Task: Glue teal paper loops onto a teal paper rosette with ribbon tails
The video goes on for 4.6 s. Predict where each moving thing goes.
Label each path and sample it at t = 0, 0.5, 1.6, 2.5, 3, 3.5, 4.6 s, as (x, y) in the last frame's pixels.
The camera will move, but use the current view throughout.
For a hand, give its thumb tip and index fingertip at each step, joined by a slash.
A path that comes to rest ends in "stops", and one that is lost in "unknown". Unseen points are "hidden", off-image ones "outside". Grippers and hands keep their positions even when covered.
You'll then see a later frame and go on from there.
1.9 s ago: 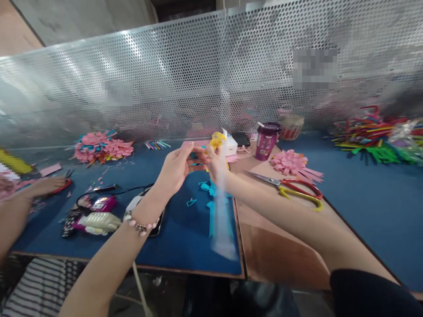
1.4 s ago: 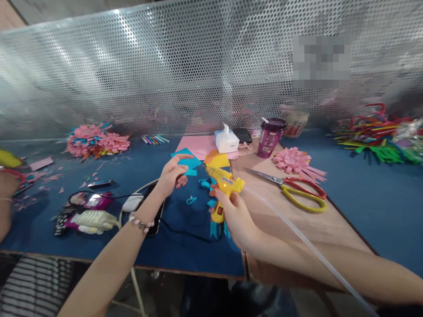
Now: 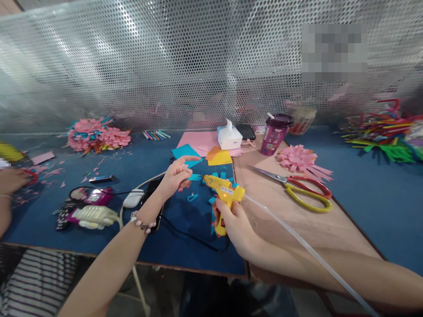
yellow hot glue gun: (224, 192) (224, 192) (222, 195) (183, 128) (129, 150) (134, 157) (134, 157)
teal paper loop: (195, 177) (194, 177) (193, 176) (149, 136) (137, 135) (174, 144) (186, 159)
left hand: (193, 174)/(200, 158) (191, 175)/(200, 159) (191, 173)/(199, 158) (150, 143)/(142, 145) (139, 141)/(135, 146) (174, 153)/(172, 154) (186, 162)/(184, 161)
right hand: (215, 198)/(217, 209) (215, 198)/(216, 209) (214, 202)/(216, 213) (173, 138)/(171, 137) (109, 162)/(110, 162) (168, 162)/(165, 164) (226, 173)/(226, 171)

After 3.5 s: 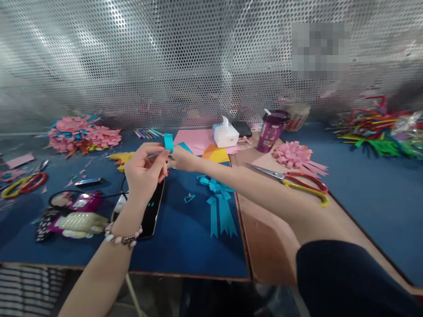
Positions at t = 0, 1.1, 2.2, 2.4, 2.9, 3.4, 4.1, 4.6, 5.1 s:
teal paper loop: (169, 142) (182, 158) (198, 182) (201, 187) (200, 178) stops
teal paper rosette: (215, 184) (219, 174) (217, 177) (217, 178) (215, 166) (213, 167) (215, 168) stops
left hand: (169, 152)/(167, 154) (182, 161)/(179, 161) (197, 183)/(195, 185) (200, 187)/(198, 188) (199, 177)/(196, 180) (200, 177)/(197, 180) (202, 178)/(199, 180) (202, 178)/(200, 180) (202, 176)/(193, 174)
right hand: (162, 162)/(159, 164) (224, 172)/(224, 169) (218, 184)/(225, 173) (219, 182)/(223, 177) (218, 169)/(224, 168) (215, 171)/(219, 170) stops

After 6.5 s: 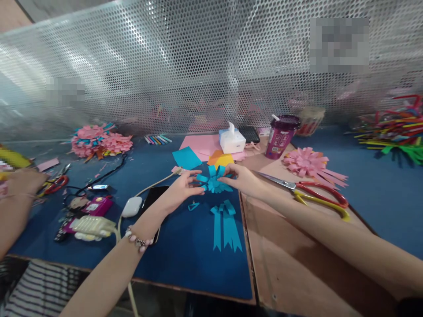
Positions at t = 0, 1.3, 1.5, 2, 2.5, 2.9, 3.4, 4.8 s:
teal paper rosette: (213, 180) (216, 191) (215, 195) (214, 199) (215, 201) (214, 204) (214, 205) (215, 181)
left hand: (205, 188)/(204, 172) (196, 177)/(204, 166) (204, 180)/(209, 177) (208, 190)/(209, 179) (209, 194)/(212, 181) (207, 196)/(214, 185) (207, 199)/(215, 183) (208, 186)/(207, 183)
right hand: (219, 179)/(223, 176) (231, 211)/(229, 208) (231, 214)/(227, 210) (228, 216)/(225, 212) (229, 220)/(225, 215) (228, 224)/(225, 219) (229, 223)/(226, 219) (224, 179)/(229, 171)

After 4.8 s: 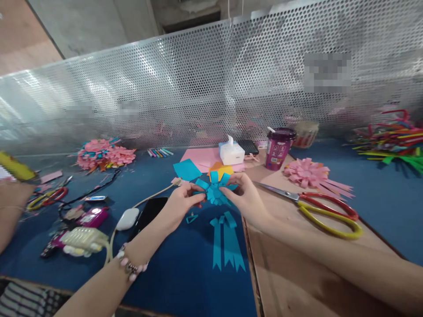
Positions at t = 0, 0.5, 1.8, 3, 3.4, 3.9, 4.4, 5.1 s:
teal paper rosette: (214, 189) (214, 190) (216, 186) (217, 209) (216, 208) (216, 207) stops
left hand: (207, 194)/(206, 192) (206, 194)/(205, 192) (203, 186)/(200, 183) (214, 210)/(213, 182) (215, 209)/(210, 181) (213, 206)/(208, 180) (212, 204)/(208, 182) (212, 202)/(210, 184)
right hand: (223, 187)/(228, 180) (221, 188)/(226, 182) (222, 184)/(231, 172) (214, 195)/(215, 194) (215, 199)/(216, 198) (216, 194)/(214, 194) (216, 198)/(215, 196) (217, 198)/(217, 195)

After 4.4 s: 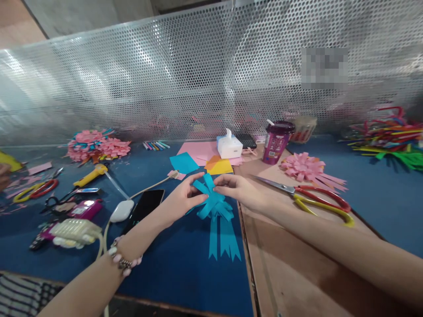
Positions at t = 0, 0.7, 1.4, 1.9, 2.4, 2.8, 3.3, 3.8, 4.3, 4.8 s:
teal paper rosette: (211, 196) (212, 196) (212, 198) (212, 197) (213, 197) (215, 196) (216, 194) (214, 178) (204, 189) (214, 197)
right hand: (213, 190)/(212, 188) (215, 189)/(214, 186) (213, 189)/(216, 188) (215, 187)/(216, 188) (215, 186)/(215, 185) (212, 189)/(216, 191) (212, 188)/(217, 191) (219, 178)/(227, 181) (205, 205)/(206, 196) (214, 188)/(213, 186)

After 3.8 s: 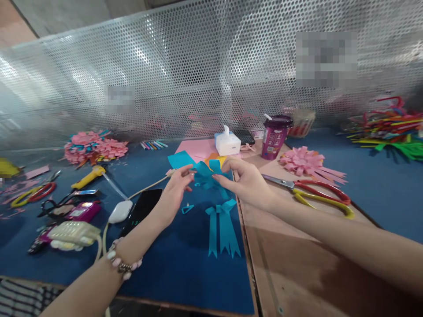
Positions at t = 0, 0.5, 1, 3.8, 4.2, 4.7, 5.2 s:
yellow hot glue gun: (91, 175) (91, 175) (91, 175) hidden hidden (224, 122) (227, 142)
teal paper rosette: (210, 175) (201, 186) (211, 194) (207, 191) stops
right hand: (217, 175)/(225, 178) (203, 203)/(204, 193) (212, 186)/(212, 183) (190, 133)/(190, 138) unknown

